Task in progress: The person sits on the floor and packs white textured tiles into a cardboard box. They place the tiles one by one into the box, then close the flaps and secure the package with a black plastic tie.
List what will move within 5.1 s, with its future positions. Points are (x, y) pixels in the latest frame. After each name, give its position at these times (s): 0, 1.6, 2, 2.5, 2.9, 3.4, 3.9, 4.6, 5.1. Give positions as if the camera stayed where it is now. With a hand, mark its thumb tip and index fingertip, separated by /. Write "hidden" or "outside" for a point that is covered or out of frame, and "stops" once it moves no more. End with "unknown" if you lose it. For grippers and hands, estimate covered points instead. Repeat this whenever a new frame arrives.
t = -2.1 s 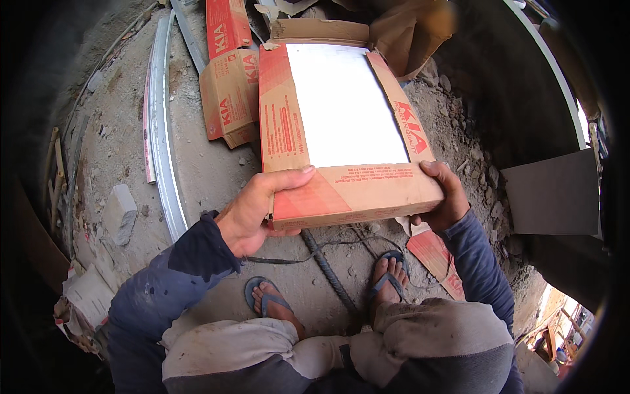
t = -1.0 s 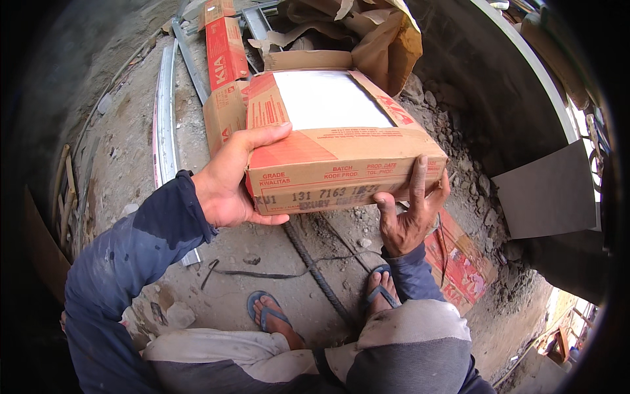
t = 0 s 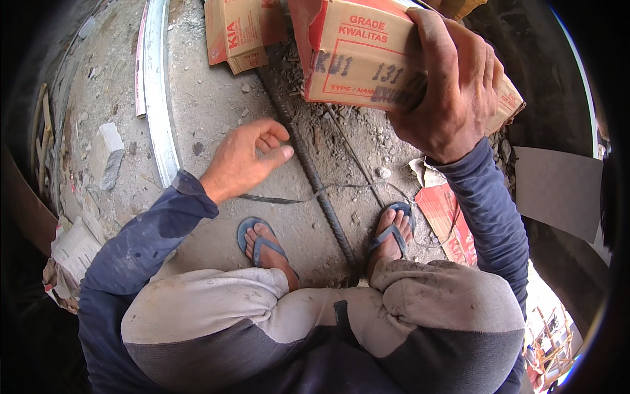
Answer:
red and brown cardboard box of tiles: (384, 54) (387, 58) (397, 69) (383, 60) (354, 61) (355, 61) (349, 60) (350, 69) (350, 69)
black plastic strap: (325, 190) (325, 190) (407, 168) (454, 156) (235, 151) (235, 151) (420, 60) (448, 67) (306, 16)
left hand: (292, 146)/(286, 134) (296, 94)/(325, 87) (302, 69)/(308, 69) (308, 116)/(306, 94) (312, 149)/(294, 106) (320, 149)/(303, 114) (312, 130)/(285, 105) (252, 70)/(253, 80) outside
right hand: (415, 51)/(418, 4) (368, 125)/(360, 101) (469, 154)/(496, 138) (448, 102)/(434, 105) (425, 92)/(410, 108) (424, 95)/(410, 113) (444, 87)/(451, 95) (485, 55)/(490, 50) outside

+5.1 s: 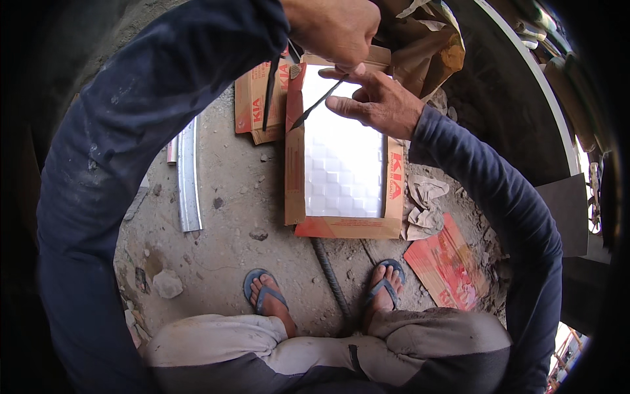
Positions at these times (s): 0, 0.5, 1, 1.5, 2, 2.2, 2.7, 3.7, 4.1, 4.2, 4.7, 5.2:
black plastic strap: (315, 103) (377, 97) (378, 130) (377, 119) (402, 125) (401, 125) (399, 123) (384, 136) (391, 142) (385, 145) (415, 132) (386, 142)
left hand: (328, 54)/(300, 47) (354, 106)/(349, 115) (384, 144)/(382, 147) (379, 126)/(383, 124) (399, 113)/(397, 120) (401, 110)/(399, 117) (390, 100)/(390, 111) (359, 111)/(364, 123) (364, 111)/(368, 132) (356, 117)/(358, 136) (442, 102)/(432, 102) (446, 102)/(445, 122)
right hand: (339, 95)/(335, 95) (409, 68)/(401, 80) (379, 115)/(379, 112) (390, 97)/(391, 93) (409, 137)/(406, 124) (398, 142)/(399, 125) (415, 142)/(412, 140) (427, 141)/(426, 149) (428, 141)/(432, 145) (425, 147)/(427, 150) (441, 120)/(438, 113) (446, 126)/(438, 123)

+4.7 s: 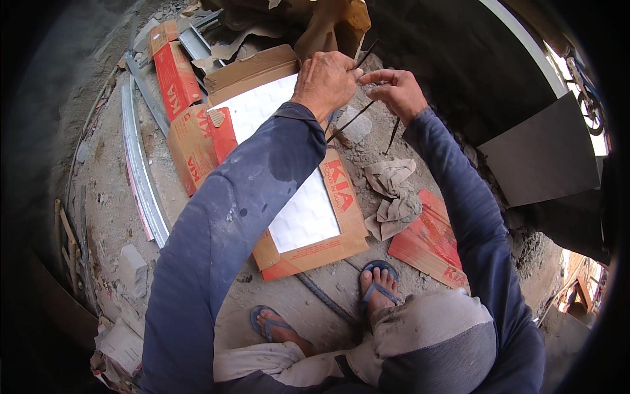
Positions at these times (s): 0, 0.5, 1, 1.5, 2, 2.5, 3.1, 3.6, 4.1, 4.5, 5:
red and brown cardboard box of tiles: (285, 167) (285, 167) (285, 167) (285, 167) (285, 167) (285, 167) (285, 167) (285, 167) (285, 167) (286, 173) (282, 181)
black plastic strap: (340, 130) (323, 148) (316, 150) (341, 137) (311, 150) (332, 142) (325, 134) (316, 137) (324, 150) stops
left hand: (361, 77)/(352, 81) (367, 73)/(377, 96) (275, 96)/(295, 112) (339, 140)/(337, 137) (337, 140)/(335, 138) (329, 144)/(329, 142) (327, 144)/(323, 139) (326, 146)/(322, 148) (256, 88)/(245, 72) (259, 78)/(242, 85) (263, 84)/(249, 94)
right hand: (373, 95)/(367, 87) (386, 95)/(377, 95) (353, 107)/(358, 111) (345, 107)/(352, 118) (375, 110)/(383, 112) (341, 146)/(339, 137) (339, 143)/(335, 139) (333, 143)/(331, 146) (378, 128)/(387, 109) (382, 186)/(383, 184) (383, 249)/(364, 260)

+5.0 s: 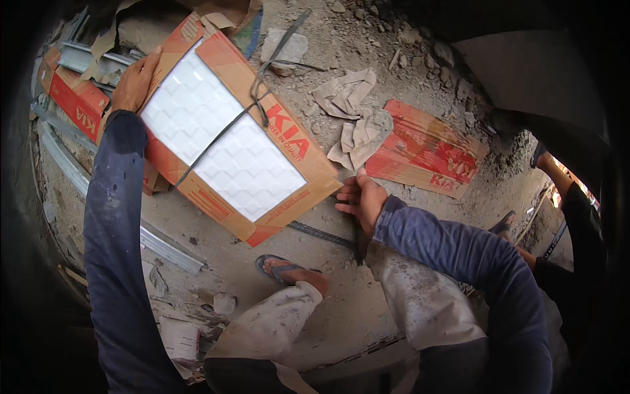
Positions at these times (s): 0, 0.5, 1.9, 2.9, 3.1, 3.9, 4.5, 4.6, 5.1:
red and brown cardboard box of tiles: (228, 133) (224, 139) (223, 138) (199, 129) (199, 129) (236, 130) (252, 131) (247, 132) (229, 139)
white textured tile: hidden hidden hidden (475, 302) (441, 319) (196, 157) (226, 140) (226, 137) (215, 140)
left hand: (157, 51)/(152, 65) (157, 54)/(165, 80) (159, 67)/(156, 91) (339, 48)/(331, 70) (262, 165)/(274, 188) (85, 137)/(92, 129) (164, 46)/(161, 61) (166, 41)/(161, 60) (157, 47)/(165, 64)
right hand: (359, 171)/(342, 186) (337, 194)/(305, 181) (495, 135)/(509, 138) (531, 374)/(531, 352) unknown

